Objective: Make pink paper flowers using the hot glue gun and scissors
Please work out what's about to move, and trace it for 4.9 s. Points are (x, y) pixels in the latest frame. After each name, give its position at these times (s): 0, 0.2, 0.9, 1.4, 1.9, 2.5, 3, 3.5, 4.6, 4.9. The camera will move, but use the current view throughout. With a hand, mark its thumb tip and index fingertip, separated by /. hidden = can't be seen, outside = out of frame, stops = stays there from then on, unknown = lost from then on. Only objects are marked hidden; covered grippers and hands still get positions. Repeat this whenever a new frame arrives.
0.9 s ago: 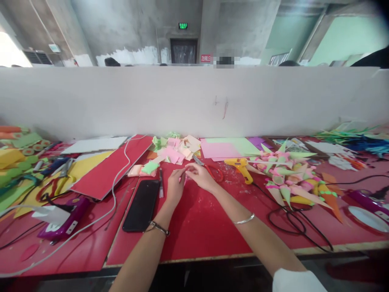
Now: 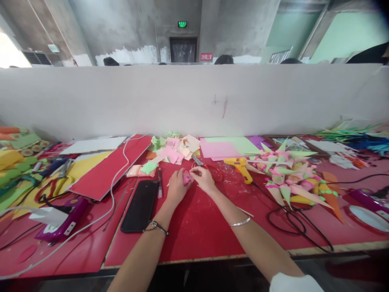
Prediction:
small pink and green paper flower: (187, 178) (187, 178) (187, 180) (186, 180) (184, 178) (185, 178) (185, 178) hidden (175, 183) (175, 183)
pink paper sheet: (221, 149) (221, 149) (221, 149) (221, 149) (221, 149) (223, 149) (215, 148) (200, 145) (206, 229) (205, 221)
left hand: (189, 182)/(184, 170) (188, 182)/(186, 172) (195, 184)/(187, 175) (191, 182)/(186, 170) (190, 180)/(183, 170) (191, 179)/(184, 171) (189, 178)/(183, 172) (185, 177)/(180, 168) (194, 266)/(192, 235) (189, 231)/(178, 210)
right hand: (191, 173)/(190, 172) (190, 175)/(190, 174) (190, 175)/(189, 175) (188, 176)/(187, 181) (198, 159)/(196, 161) (199, 158)/(208, 154) unknown

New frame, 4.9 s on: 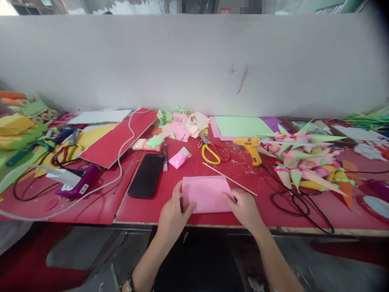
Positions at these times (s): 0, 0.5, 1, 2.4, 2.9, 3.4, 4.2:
left hand: (191, 201)/(181, 182) (187, 198)/(189, 194) (186, 197)/(188, 195) (186, 195)/(192, 186) (185, 213)/(207, 209) (168, 219)/(187, 212) (165, 222)/(186, 213)
right hand: (223, 192)/(231, 203) (223, 189)/(228, 196) (225, 189)/(230, 198) (228, 190)/(230, 191) (228, 189)/(230, 190) (228, 188)/(231, 185) (209, 229)/(203, 214)

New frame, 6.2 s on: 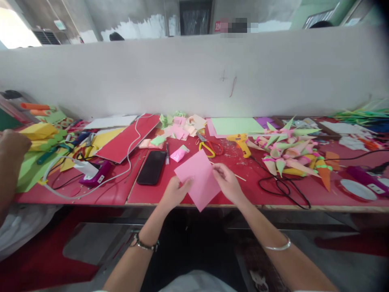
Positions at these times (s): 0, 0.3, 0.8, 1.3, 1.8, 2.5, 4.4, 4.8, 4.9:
pink paper sheet: (200, 179) (202, 178) (200, 188) (201, 190) (195, 182) (199, 191) (201, 187) (203, 187) (202, 183)
left hand: (194, 179)/(195, 176) (197, 179)/(199, 178) (196, 169)/(192, 177) (190, 171)/(193, 173) (175, 167)/(177, 171) (198, 174)/(197, 178) (204, 188)/(200, 182) (204, 181)/(202, 180) (201, 181)/(204, 179)
right hand: (215, 170)/(212, 167) (215, 168)/(211, 163) (209, 170)/(206, 172) (213, 173)/(211, 177) (231, 164)/(230, 169) (203, 174)/(205, 180) (199, 192)/(197, 182) (206, 188)/(195, 174) (207, 182)/(198, 171)

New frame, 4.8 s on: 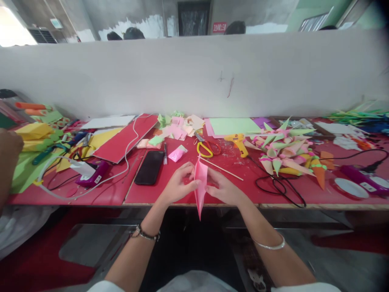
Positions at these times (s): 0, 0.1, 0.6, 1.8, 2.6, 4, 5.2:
pink paper sheet: (200, 187) (200, 182) (200, 172) (199, 180) (200, 172) (216, 180) (205, 182)
left hand: (201, 181)/(200, 179) (198, 180)/(201, 178) (184, 162)/(181, 145) (194, 153)/(191, 163) (174, 157)/(168, 171) (170, 167)/(163, 153) (202, 196)/(200, 173)
right hand: (203, 187)/(193, 173) (204, 181)/(196, 171) (212, 170)/(206, 172) (219, 168)/(215, 175) (225, 165)/(225, 176) (222, 179)/(223, 169) (203, 176)/(204, 180)

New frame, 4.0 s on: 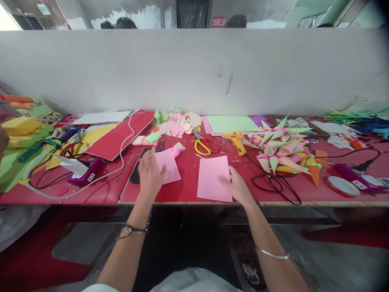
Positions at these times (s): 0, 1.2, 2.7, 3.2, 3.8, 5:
pink paper sheet: (214, 178) (203, 180) (202, 179) (204, 177) (205, 177) (213, 175)
left hand: (167, 165)/(160, 150) (200, 194)/(198, 171) (198, 202)/(199, 173) (198, 202)/(199, 174) (197, 202)/(198, 173) (202, 175)/(202, 176)
right hand: (220, 177)/(222, 167) (201, 174)/(202, 178) (200, 172)/(202, 176) (208, 201)/(198, 198) (222, 184)/(216, 180) (218, 184)/(218, 160)

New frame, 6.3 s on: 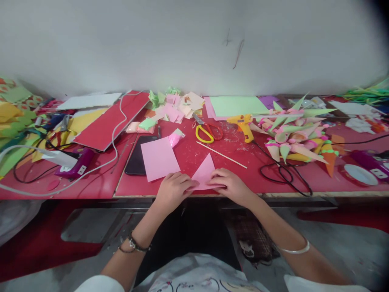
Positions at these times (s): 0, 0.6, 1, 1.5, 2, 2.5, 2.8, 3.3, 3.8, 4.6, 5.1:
pink paper sheet: (204, 175) (204, 174) (204, 173) (204, 172) (206, 170) (203, 173) (203, 172) (203, 174) (201, 173) (216, 175) (221, 176)
left hand: (194, 189)/(196, 185) (195, 188)/(195, 184) (198, 186)/(191, 186) (195, 181)/(185, 186) (192, 184)/(204, 180) (179, 190)/(192, 184) (177, 191)/(191, 184) (173, 192)/(187, 185) (177, 191)/(189, 185) (208, 184)/(208, 171) (217, 181)/(212, 161)
right hand: (211, 186)/(205, 186) (211, 184)/(208, 183) (209, 183)/(211, 182) (209, 177)/(216, 181) (209, 175)/(215, 179) (213, 180)/(200, 174) (221, 187)/(206, 182) (232, 184)/(220, 183) (212, 177)/(201, 171) (224, 159)/(217, 164) (225, 165)/(221, 163)

